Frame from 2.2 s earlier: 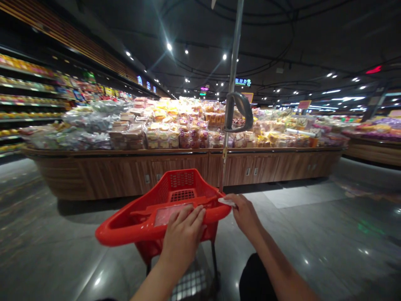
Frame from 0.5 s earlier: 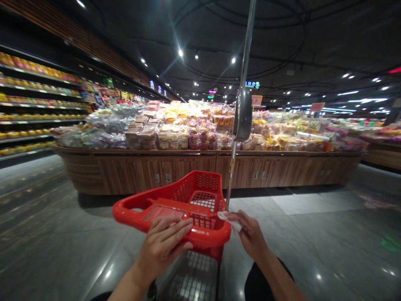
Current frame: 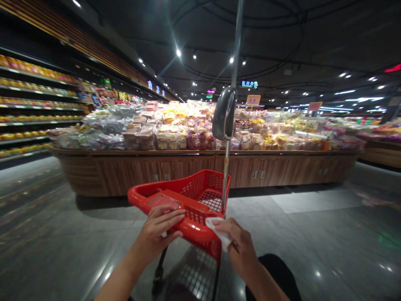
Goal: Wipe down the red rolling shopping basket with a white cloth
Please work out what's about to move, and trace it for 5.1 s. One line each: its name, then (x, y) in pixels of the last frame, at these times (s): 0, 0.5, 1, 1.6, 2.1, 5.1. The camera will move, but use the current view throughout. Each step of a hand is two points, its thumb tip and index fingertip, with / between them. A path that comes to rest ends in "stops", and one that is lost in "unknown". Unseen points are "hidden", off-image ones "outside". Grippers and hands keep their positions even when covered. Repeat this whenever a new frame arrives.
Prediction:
red rolling shopping basket: (196, 207) (201, 209) (205, 209) (206, 210) (211, 216) hidden
left hand: (179, 231)/(184, 215) (176, 227)/(181, 210) (209, 240)/(208, 223) (200, 236)/(201, 227) (191, 236)/(193, 226) unknown
right hand: (230, 239)/(217, 226) (227, 243)/(212, 229) (224, 236)/(216, 227) (227, 230)/(216, 216) (225, 229)/(215, 219) unknown

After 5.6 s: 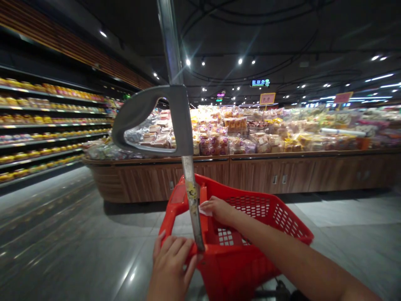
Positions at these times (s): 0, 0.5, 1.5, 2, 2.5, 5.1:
white cloth: (205, 209) (206, 219) (214, 261) (220, 293) outside outside
right hand: (206, 214)/(199, 219) (207, 225)/(199, 232) (251, 254)/(255, 261) (240, 231)/(242, 237) (241, 258)/(236, 247) outside/(256, 298)

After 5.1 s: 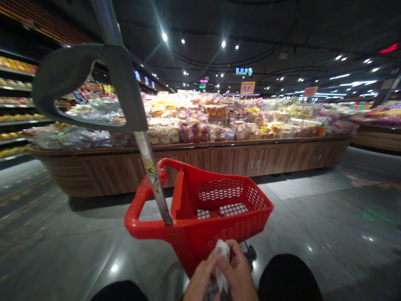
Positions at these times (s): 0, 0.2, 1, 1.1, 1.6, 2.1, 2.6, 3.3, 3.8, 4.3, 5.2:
red rolling shopping basket: (208, 217) (208, 217) (207, 216) (207, 216) (207, 216) (206, 215) (204, 215) (204, 216) (201, 217) (197, 217) (194, 215)
white cloth: (221, 263) (216, 260) (194, 218) (202, 212) (199, 224) (190, 228) (204, 224) (225, 220) (215, 222) (223, 222) (239, 222)
left hand: (217, 290)/(218, 256) (194, 276)/(195, 250) (169, 218)/(164, 226) (169, 218)/(164, 226) (170, 219)/(165, 226) (170, 219)/(164, 225) (168, 219)/(159, 227) (161, 218)/(153, 218) (201, 224)/(203, 219) (189, 220)/(190, 219) (184, 217)/(186, 216)
right hand: (218, 259)/(219, 256) (217, 249)/(216, 248) (199, 220)/(189, 213) (202, 218)/(193, 211) (205, 228)/(193, 219) (201, 231)/(189, 223) (214, 228)/(202, 220) (230, 223)/(221, 218) (220, 228)/(211, 218) (228, 228)/(219, 219) (243, 227)/(233, 217)

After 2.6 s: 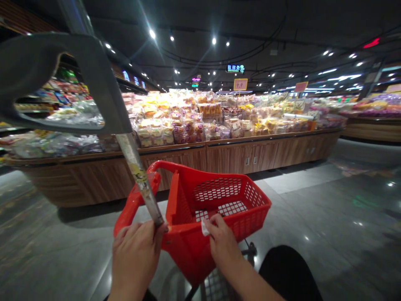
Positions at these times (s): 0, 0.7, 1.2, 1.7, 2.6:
red rolling shopping basket: (204, 217) (204, 219) (202, 219) (197, 220) (194, 218)
white cloth: (205, 227) (226, 221) (216, 224) (224, 223) (240, 221)
left hand: (166, 226)/(157, 235) (158, 226)/(150, 226) (202, 228)/(203, 222) (188, 224)/(190, 223) (184, 222)/(185, 220)
right hand: (215, 230)/(202, 223) (232, 224)/(222, 218) (222, 229)/(212, 219) (229, 228)/(220, 220) (244, 226)/(234, 217)

